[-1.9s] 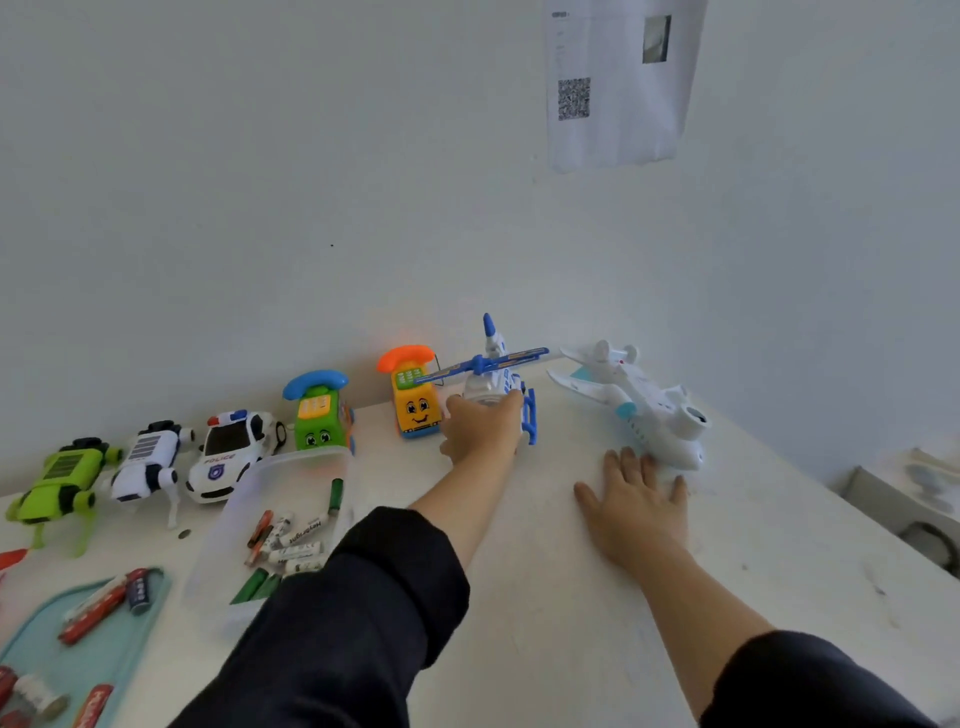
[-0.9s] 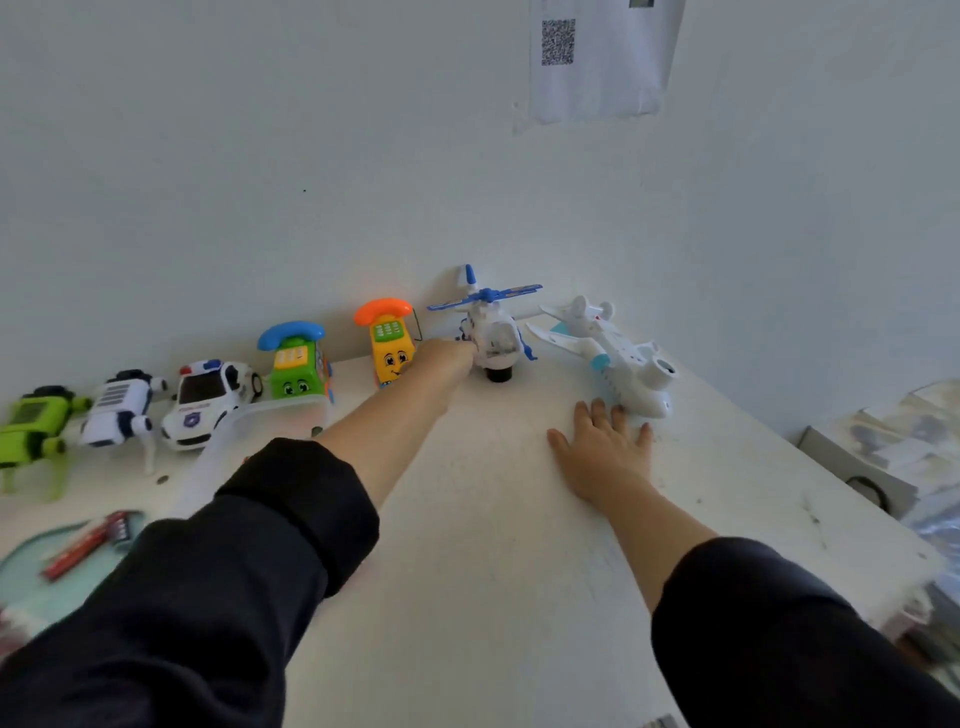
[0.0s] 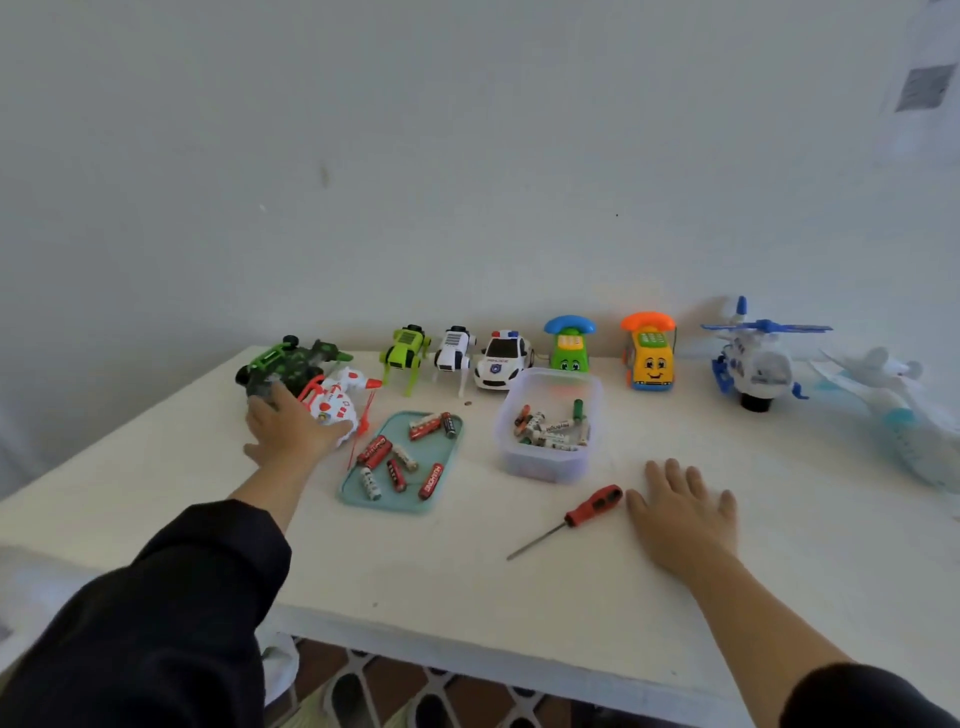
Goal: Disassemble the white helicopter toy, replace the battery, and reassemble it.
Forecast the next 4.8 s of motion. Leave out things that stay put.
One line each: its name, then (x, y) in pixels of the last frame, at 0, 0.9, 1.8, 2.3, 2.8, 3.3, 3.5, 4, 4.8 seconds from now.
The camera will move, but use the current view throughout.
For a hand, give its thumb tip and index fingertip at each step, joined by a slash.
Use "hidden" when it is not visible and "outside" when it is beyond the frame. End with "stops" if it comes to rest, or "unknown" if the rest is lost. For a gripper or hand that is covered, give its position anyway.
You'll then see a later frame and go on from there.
white and red toy helicopter: (333, 399) (435, 317) (708, 455) (719, 439) (719, 450) (714, 449) (713, 450) (708, 449) (705, 449)
red-handled screwdriver: (578, 516) (578, 516) (576, 517) (575, 518) (643, 380) (660, 365) (671, 371) (669, 366) (656, 364)
left hand: (351, 423)/(273, 387) (451, 360)/(414, 314) (704, 442)/(728, 409) (632, 479)/(626, 473) (645, 340)/(642, 345) (654, 337)/(634, 328) (667, 338)/(649, 334) (669, 340)/(654, 332) (659, 344)/(640, 331)
right hand: (634, 486)/(651, 456) (679, 459)/(685, 447) (756, 470)/(770, 446) (744, 447)/(761, 433) (769, 454)/(757, 417) (765, 445)/(758, 414) stops

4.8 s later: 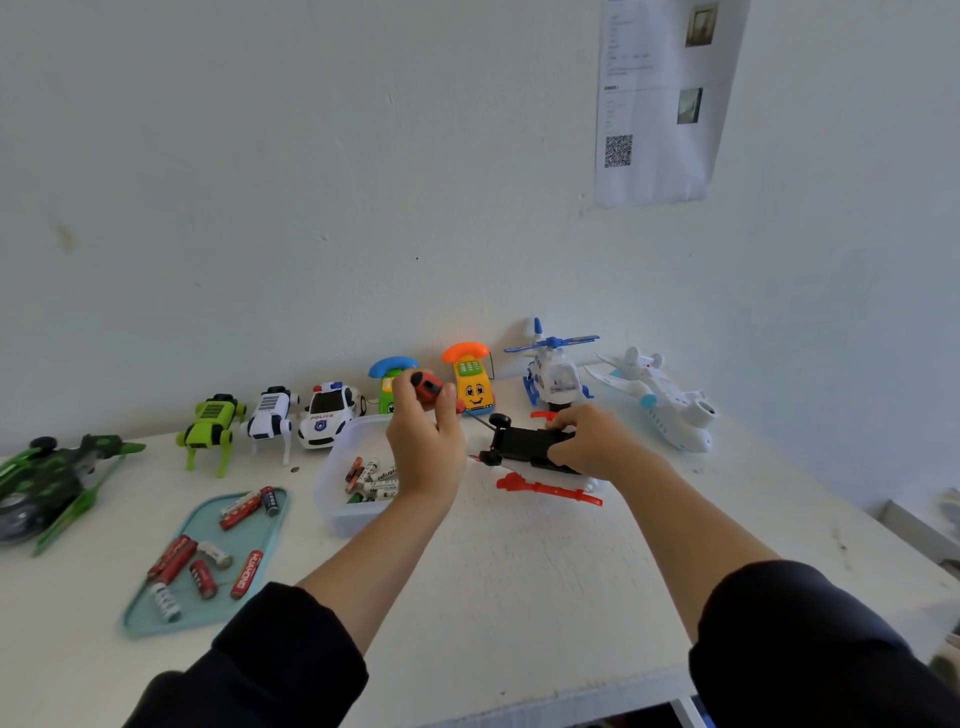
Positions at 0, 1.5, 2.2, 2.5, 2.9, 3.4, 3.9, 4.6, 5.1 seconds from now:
red-handled screwdriver: (449, 399) (455, 408) (435, 418) (443, 420) (415, 421) (379, 354) (474, 393) (450, 395) (448, 395)
white battery: hidden (527, 451) (527, 451) (536, 444) (509, 436) hidden hidden hidden hidden
left hand: (445, 381)/(429, 371) (442, 387)/(429, 379) (410, 398)/(411, 393) (510, 425)/(521, 406) (481, 443)/(479, 438) (388, 353)/(386, 336) (489, 379)/(474, 374) (428, 373)/(429, 379) (428, 370)/(429, 376)
right hand: (552, 451)/(544, 422) (531, 511)/(551, 445) (534, 509)/(558, 448) (532, 509)/(574, 439) (539, 519)/(559, 446) (532, 509)/(569, 442) (532, 511)/(566, 447) stops

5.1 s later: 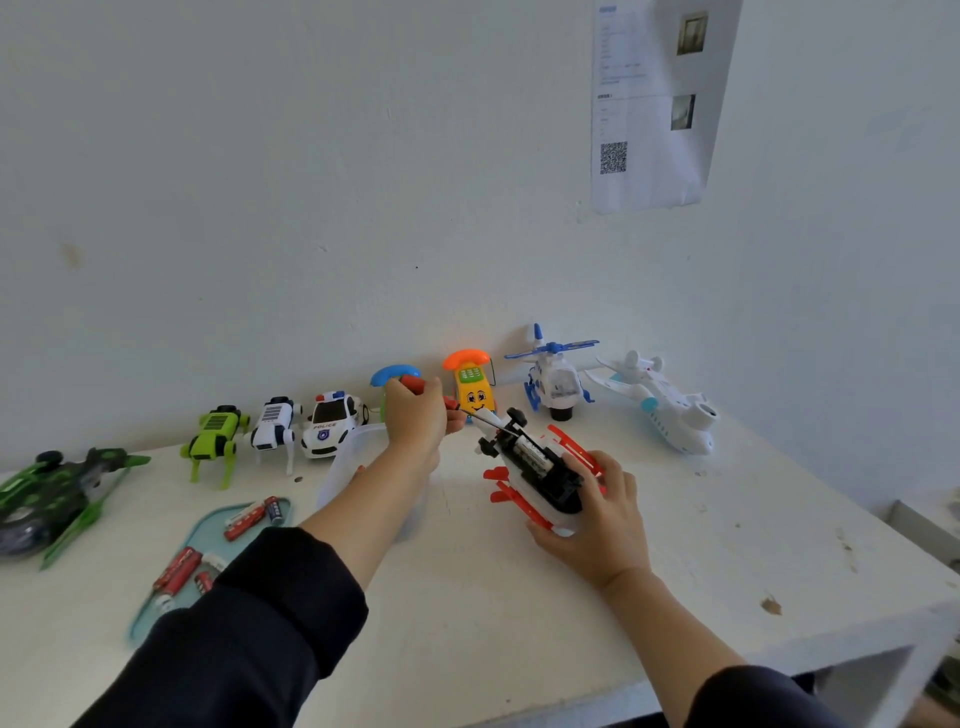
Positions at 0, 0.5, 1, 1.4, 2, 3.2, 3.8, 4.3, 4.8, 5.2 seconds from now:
white and red toy helicopter: (537, 468) (547, 468) (545, 467) (544, 467) (544, 469) (561, 455) (551, 479) (535, 474) (537, 475) (542, 471)
red-handled screwdriver: (449, 402) (469, 397) (474, 396) (474, 392) (472, 417) (552, 531) (458, 427) (326, 489) (463, 414) (494, 439)
left hand: (428, 378)/(429, 384) (454, 369)/(451, 376) (458, 368)/(454, 375) (485, 379)/(473, 373) (454, 395)/(455, 402) (551, 533)/(568, 541) (522, 483)/(527, 470) (420, 474)/(414, 452) (472, 415)/(478, 391) (513, 433)/(503, 419)
right hand: (529, 522)/(560, 450) (532, 517)/(570, 453) (532, 514)/(568, 451) (532, 516)/(567, 451) (531, 516)/(566, 451) (550, 507)/(588, 465) (531, 516)/(566, 460) stops

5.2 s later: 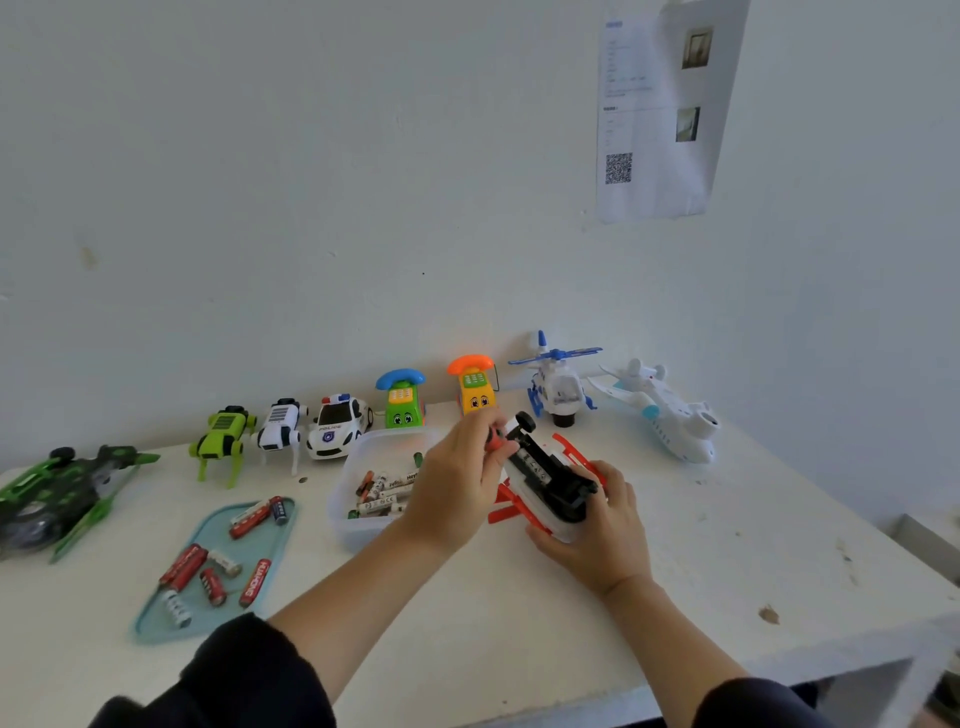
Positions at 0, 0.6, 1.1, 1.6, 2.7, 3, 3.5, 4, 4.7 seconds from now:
red-handled screwdriver: (495, 443) (461, 422) (492, 407) (484, 411) (482, 409) (461, 406) (481, 391) (397, 427) (307, 466)
white battery: (535, 468) (535, 468) (535, 468) (535, 468) (535, 468) (535, 468) (555, 472) hidden hidden
left hand: (514, 437)/(504, 423) (451, 392)/(449, 398) (511, 399)/(504, 393) (496, 392)/(487, 396) (492, 387)/(480, 386) (447, 374)/(444, 378) (472, 360)/(483, 356) (530, 445)/(526, 443) (311, 461)/(305, 456)

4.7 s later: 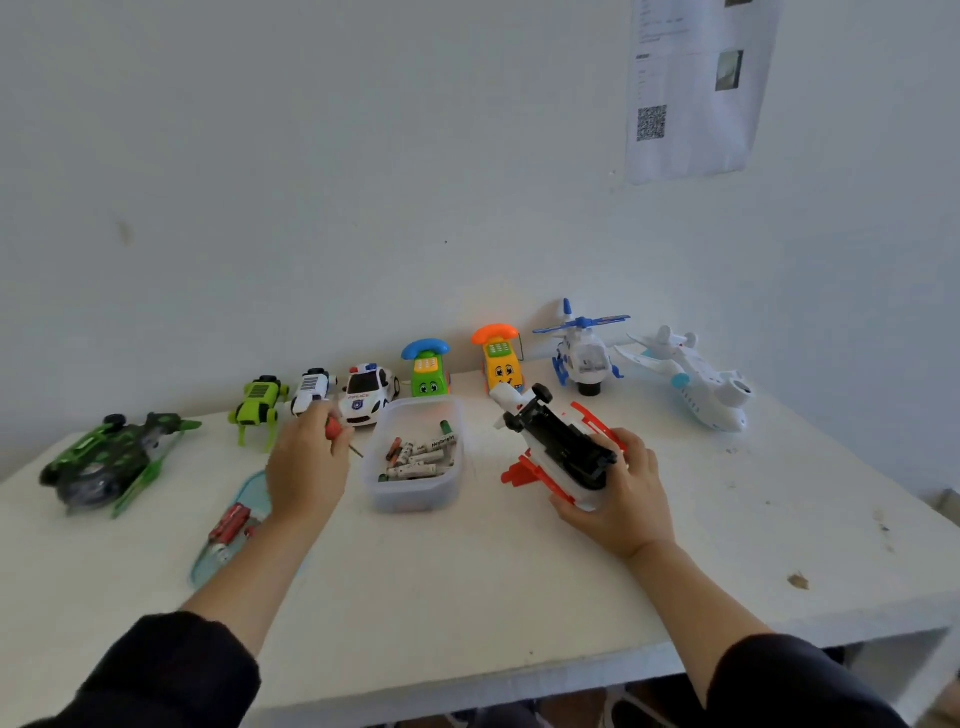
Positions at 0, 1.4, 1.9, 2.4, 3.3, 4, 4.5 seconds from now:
white and red toy helicopter: (561, 446) (507, 463) (510, 470) (512, 465) stops
red-handled screwdriver: (338, 432) (352, 498) stops
red battery: hidden hidden (471, 451) (496, 452) (501, 445) stops
red battery: (254, 541) (254, 541) (254, 541) (254, 541) (254, 541) (373, 484) (468, 439)
left hand: (342, 427)/(336, 422) (295, 527)/(304, 528) (483, 437)/(477, 433) (497, 437)/(490, 433) (319, 444)/(345, 435) (267, 528)/(282, 531) (469, 422)/(458, 419)
right hand: (554, 497)/(588, 436) (482, 511)/(540, 464) (471, 512)/(526, 461) (472, 504)/(527, 457) (480, 504)/(538, 454) stops

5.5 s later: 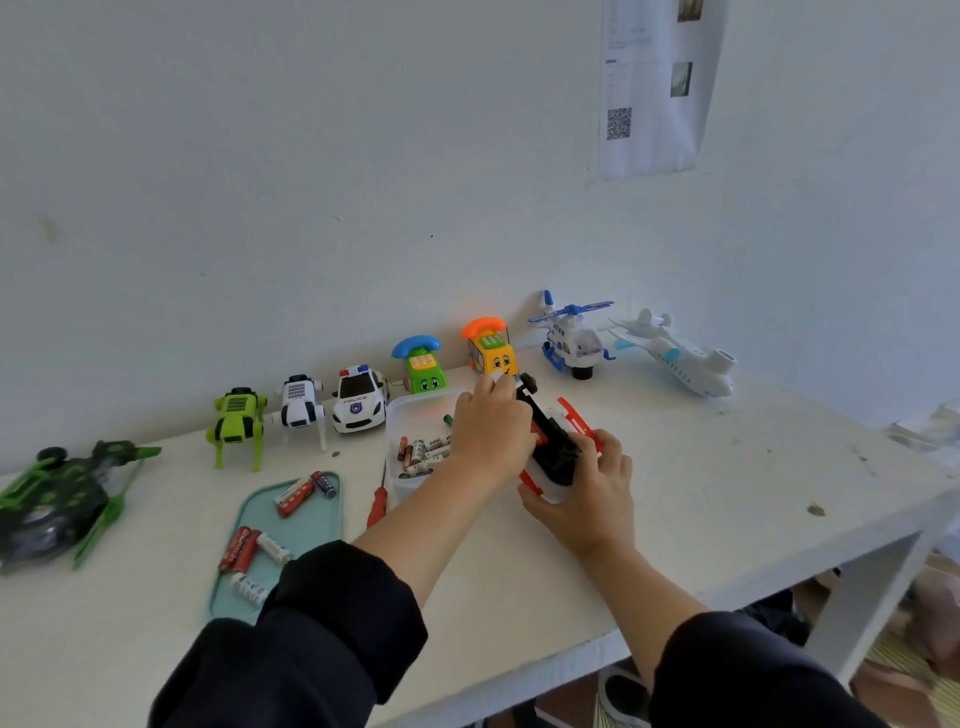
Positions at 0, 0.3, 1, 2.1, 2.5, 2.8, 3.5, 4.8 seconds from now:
white and red toy helicopter: (549, 444) (542, 438) (540, 438) (560, 441) (559, 442) (559, 442) (553, 432) (603, 406)
red battery: (295, 497) (295, 497) (308, 423) (537, 426) (535, 423) (534, 421) (531, 417) hidden
left hand: (534, 419)/(522, 412) (426, 430)/(431, 410) (323, 425)/(322, 420) (548, 425)/(544, 416) (545, 430)/(554, 423) (557, 425)/(563, 425) (566, 429)/(508, 373) (488, 369)/(492, 373)
right hand: (522, 485)/(568, 432) (526, 484)/(574, 428) (523, 485)/(573, 428) (524, 480)/(572, 429) (523, 483)/(570, 432) (522, 482)/(570, 433) (527, 476)/(577, 428) (569, 447)/(622, 426)

